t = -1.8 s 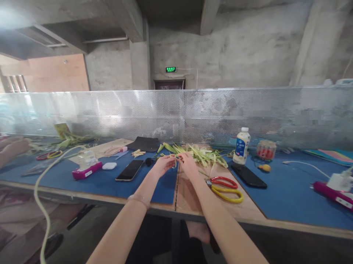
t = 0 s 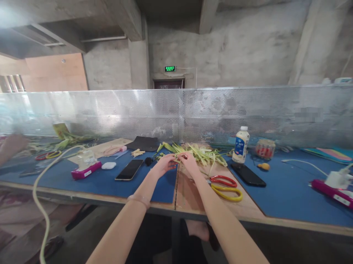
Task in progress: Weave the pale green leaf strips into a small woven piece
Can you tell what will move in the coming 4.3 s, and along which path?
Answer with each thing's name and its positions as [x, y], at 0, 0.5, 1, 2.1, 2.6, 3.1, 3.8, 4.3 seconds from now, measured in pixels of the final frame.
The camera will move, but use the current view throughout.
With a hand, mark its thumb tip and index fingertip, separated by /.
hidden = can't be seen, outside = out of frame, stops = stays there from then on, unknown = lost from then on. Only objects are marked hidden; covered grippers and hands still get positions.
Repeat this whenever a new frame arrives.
left hand: [177, 159]/[178, 156] [177, 157]/[175, 156] [171, 157]/[170, 155] [178, 162]/[179, 162] [177, 157]/[177, 158] [179, 158]/[180, 159] [178, 157]/[176, 160] [175, 158]/[175, 160]
right hand: [179, 155]/[178, 156] [178, 156]/[176, 157] [179, 160]/[178, 160] [179, 158]/[177, 156] [187, 154]/[183, 152] unknown

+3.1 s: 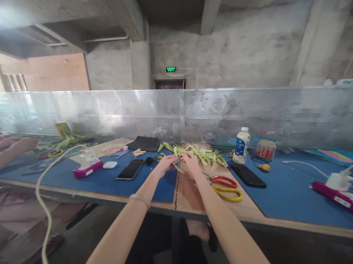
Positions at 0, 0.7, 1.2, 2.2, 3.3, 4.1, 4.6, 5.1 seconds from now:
left hand: [180, 158]/[180, 159] [178, 157]/[177, 160] [176, 158]/[176, 160] [174, 161]/[176, 160] [175, 162]/[178, 160] [181, 161]/[180, 159] [176, 153]/[176, 156] [169, 152]/[169, 157]

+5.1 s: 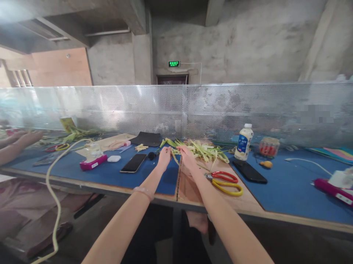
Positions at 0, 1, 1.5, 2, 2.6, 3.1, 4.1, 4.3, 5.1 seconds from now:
right hand: [182, 150]/[176, 148] [189, 150]/[184, 145] [189, 151]/[187, 144] [184, 148]/[187, 147] [186, 148]/[188, 151] [192, 146]/[194, 150] [185, 148]/[183, 148] [183, 150]/[181, 146] [182, 153]/[178, 148]

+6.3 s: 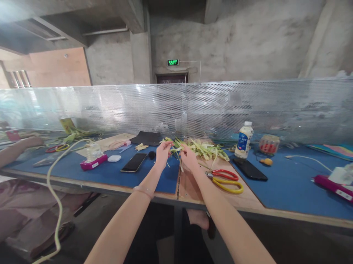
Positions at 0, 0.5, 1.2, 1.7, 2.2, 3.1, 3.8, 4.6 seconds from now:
left hand: [171, 145]/[173, 143] [172, 146]/[172, 140] [177, 148]/[180, 148] [176, 148]/[177, 147] [174, 147]/[171, 145] [177, 150]/[177, 144] [177, 148]/[175, 143] [175, 147]/[176, 147]
right hand: [182, 151]/[180, 146] [179, 151]/[176, 151] [182, 149]/[180, 150] [177, 154]/[177, 150] [177, 156]/[175, 146] [181, 152]/[177, 149] [182, 151]/[178, 149] [179, 152]/[177, 149]

